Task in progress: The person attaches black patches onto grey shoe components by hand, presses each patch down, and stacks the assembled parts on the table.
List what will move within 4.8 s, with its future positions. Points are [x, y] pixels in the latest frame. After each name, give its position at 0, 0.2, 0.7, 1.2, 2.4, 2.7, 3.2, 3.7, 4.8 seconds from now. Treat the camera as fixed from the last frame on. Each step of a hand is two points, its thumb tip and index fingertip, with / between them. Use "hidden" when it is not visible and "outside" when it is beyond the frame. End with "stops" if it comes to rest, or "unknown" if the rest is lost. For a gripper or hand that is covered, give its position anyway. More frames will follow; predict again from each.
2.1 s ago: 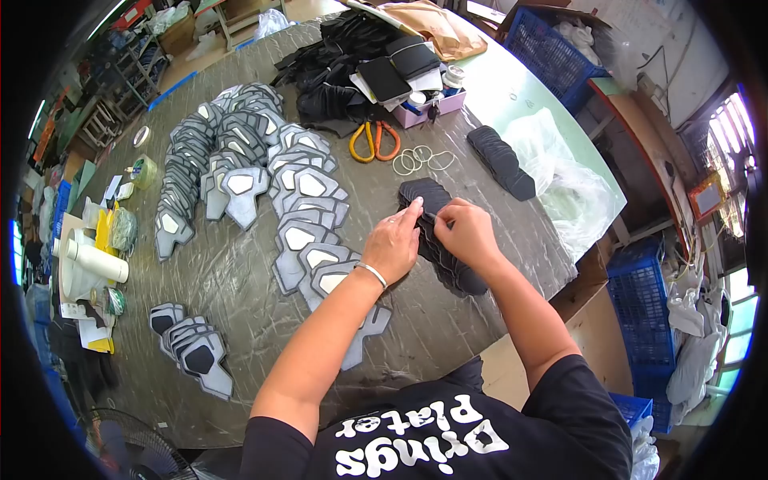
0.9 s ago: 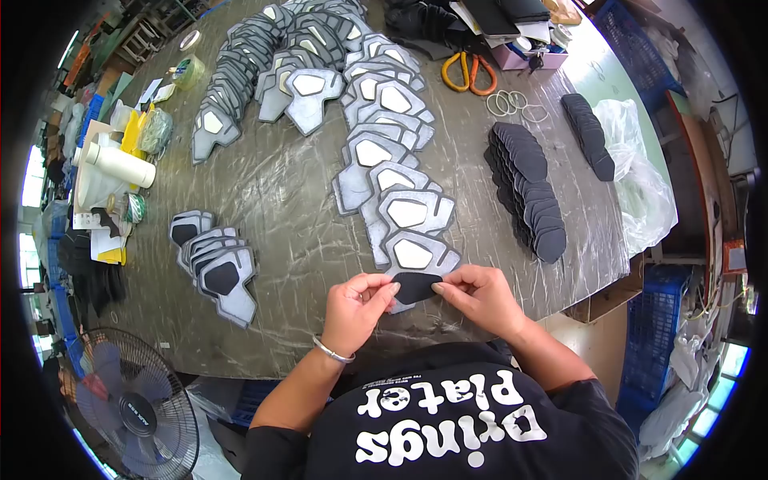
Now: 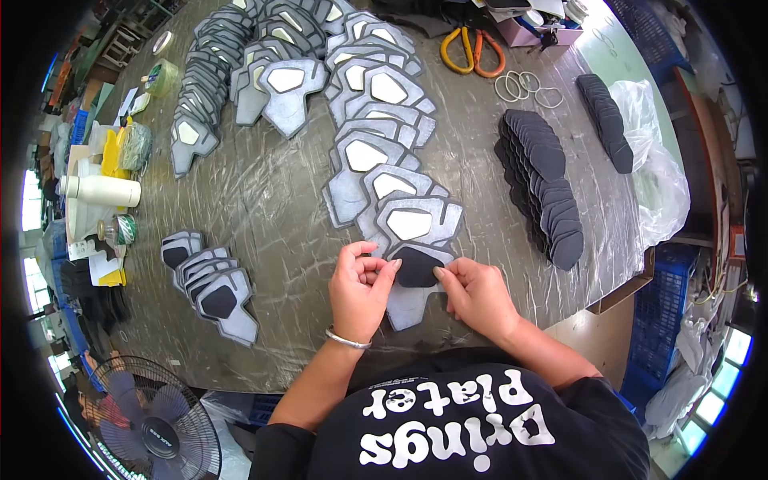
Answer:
grey shoe component: [416, 283] [416, 283] [416, 283] [416, 283] [413, 296] [423, 296] [415, 317] [248, 323] [246, 322]
black patch: [416, 268] [415, 267] [419, 263] [425, 260] [402, 268] [411, 277] [404, 306] [236, 314] [236, 314]
grey shoe component: [414, 227] [414, 227] [414, 227] [414, 227] [414, 227] [414, 227] [414, 227] [409, 238] [433, 286]
left hand: [394, 263]/[373, 247] [395, 261]/[375, 247] [394, 274]/[366, 255] [428, 314]/[410, 268] [392, 301]/[393, 302] [397, 304]/[402, 305] [390, 320]/[392, 313] [225, 316]/[192, 309] [529, 199]/[542, 172]
right hand: [438, 274]/[445, 286] [438, 273]/[447, 281] [436, 274]/[447, 283] [436, 275]/[447, 282] [438, 293]/[430, 265] [423, 308]/[414, 296] [411, 320]/[404, 313] [447, 244]/[452, 207] [551, 164]/[550, 164]

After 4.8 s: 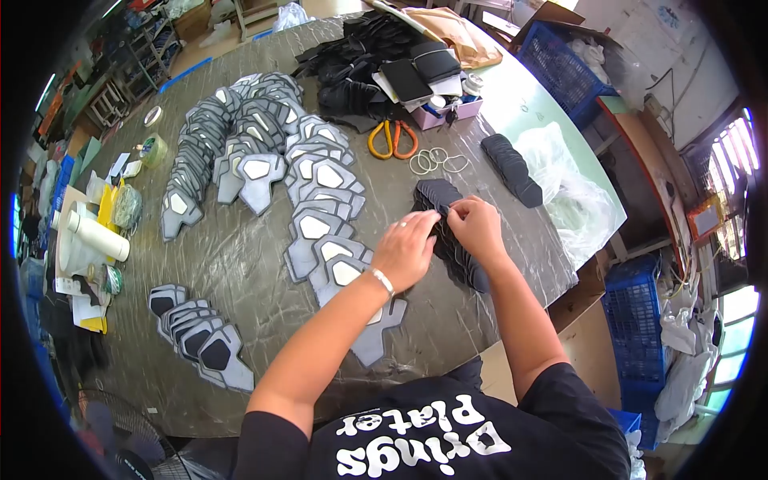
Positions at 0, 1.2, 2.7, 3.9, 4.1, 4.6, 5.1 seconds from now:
grey shoe component: [377, 329] [377, 329] [377, 329] [366, 330] [364, 321] [366, 337] [360, 331]
black patch: hidden [368, 335] [367, 309] [356, 319] [353, 312] [352, 332] [348, 330]
left hand: [433, 238]/[438, 217] [348, 340]/[348, 337] [381, 345]/[363, 308] [345, 337]/[348, 331] [346, 330]/[348, 331] [342, 336]/[343, 330] [344, 327]/[344, 328]
right hand: [452, 212]/[454, 213] [386, 334]/[394, 328] [378, 309]/[390, 316] [381, 317]/[379, 306] [362, 332]/[356, 320] [362, 332]/[356, 325] [359, 331]/[354, 326]

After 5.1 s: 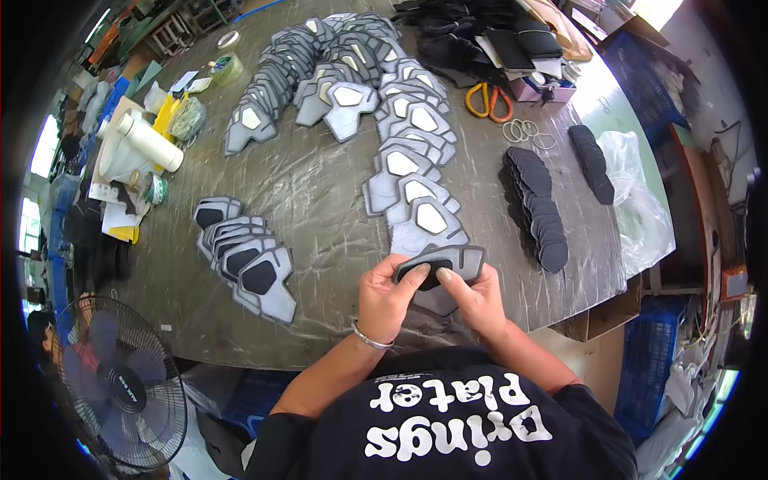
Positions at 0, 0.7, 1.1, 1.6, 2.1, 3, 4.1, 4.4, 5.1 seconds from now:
grey shoe component: [437, 277] [300, 283] [270, 285] stops
black patch: [426, 272] [288, 276] [262, 276] stops
grey shoe component: [426, 227] [426, 228] [434, 268] [432, 252] stops
black patch: hidden hidden hidden hidden [531, 162] [525, 159] [483, 243] [430, 282] [428, 252]
left hand: [424, 268]/[424, 270] [290, 271]/[290, 268] [344, 277]/[329, 249] [492, 232]/[500, 203] [510, 178]/[524, 154] [510, 180]/[524, 156] [458, 253]/[457, 254] [410, 281]/[410, 279] [409, 253]/[393, 238]
right hand: [440, 275]/[434, 270] [447, 251]/[465, 219] [465, 253]/[459, 242] [529, 188]/[535, 190] [534, 185]/[534, 191] [530, 180]/[531, 178] [464, 284]/[469, 267] [453, 286]/[458, 277] [448, 256]/[451, 266]

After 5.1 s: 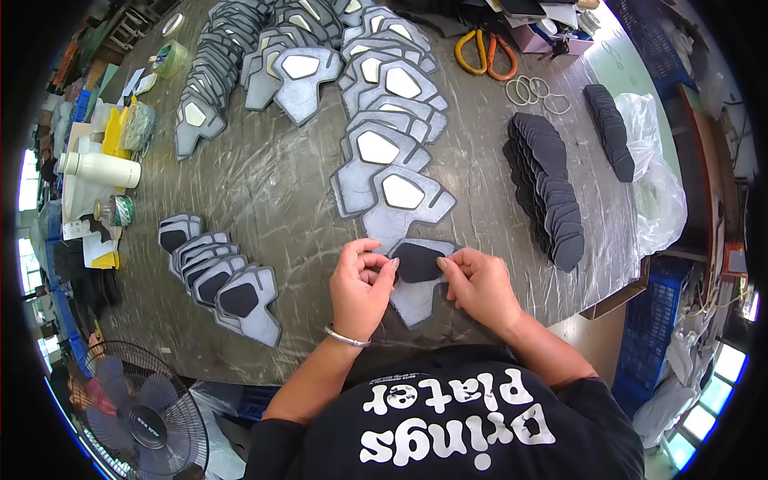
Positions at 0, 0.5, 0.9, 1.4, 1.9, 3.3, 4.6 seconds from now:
grey shoe component: [420, 281] [420, 281] [420, 281] [420, 281] [420, 281] [444, 311] [411, 312]
black patch: [418, 263] [417, 261] [418, 261] [417, 262] [422, 261] [432, 303] [394, 299]
left hand: [395, 262]/[375, 244] [396, 264]/[381, 247] [395, 264]/[381, 247] [396, 264]/[381, 246] [425, 306]/[412, 264] [419, 301]/[421, 289] [390, 312]/[390, 310]
right hand: [442, 263]/[447, 272] [439, 263]/[446, 271] [438, 265]/[444, 274] [437, 263]/[445, 273] [436, 265]/[445, 272] [445, 298]/[436, 294] [423, 296]/[413, 305]

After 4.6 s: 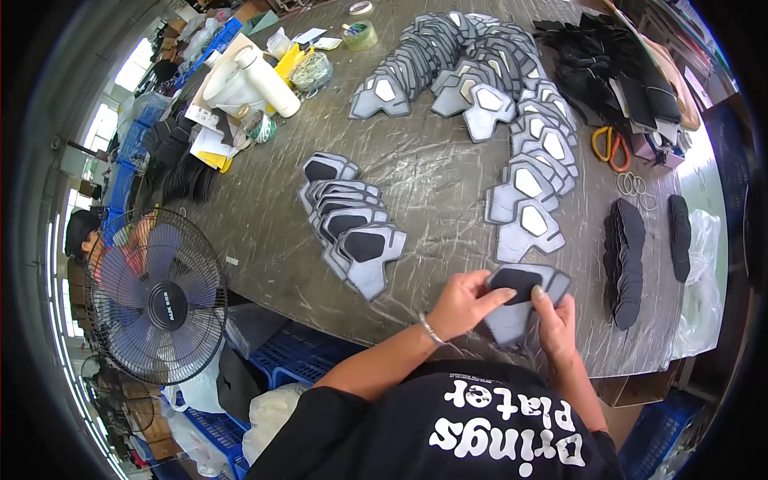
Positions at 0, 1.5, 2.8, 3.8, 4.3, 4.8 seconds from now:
grey shoe component: [522, 300] [349, 241] stops
black patch: [515, 284] [342, 232] stops
grey shoe component: [529, 230] [533, 290] [582, 313] stops
black patch: hidden hidden hidden [636, 227] [681, 252] [661, 227]
grey shoe component: [518, 192] [525, 196] [515, 235] stops
stack of black patches: [625, 262] [625, 262] [630, 264] [628, 268] [656, 270] [636, 261]
left hand: [512, 291]/[508, 292] [510, 222]/[505, 184] [539, 273]/[545, 254] [621, 223]/[636, 213] [635, 239]/[647, 228] [638, 259]/[641, 248]
right hand: [536, 289]/[524, 296] [562, 279]/[560, 271] [620, 316]/[633, 310] [647, 239]/[644, 241] [688, 259]/[683, 255] [677, 234]/[671, 233]

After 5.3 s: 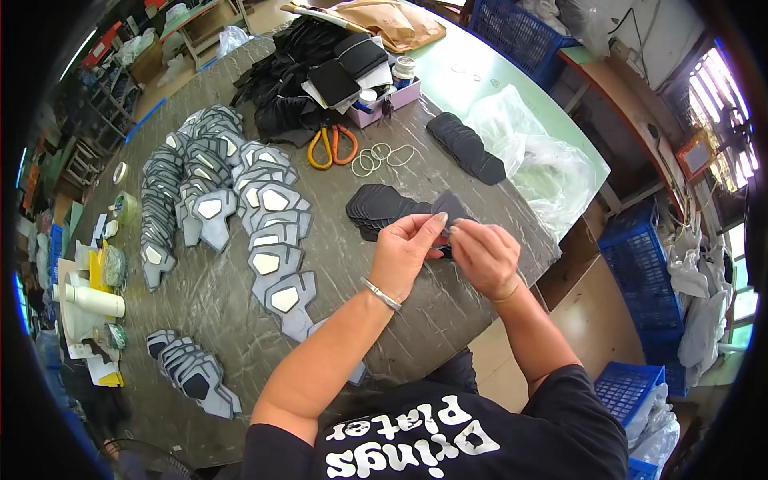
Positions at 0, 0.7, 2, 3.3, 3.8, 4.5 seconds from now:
black patch: [448, 209] [449, 216] [336, 351] [330, 336] stops
left hand: [439, 216]/[440, 221] [432, 226]/[438, 229] [322, 365]/[325, 364] [312, 341]/[312, 347] [314, 343]/[311, 347] [351, 372]/[322, 338]
right hand: [458, 236]/[459, 231] [501, 207]/[495, 213] [358, 345]/[357, 321] [341, 329]/[354, 330] [339, 329]/[354, 331] [349, 327]/[366, 320]

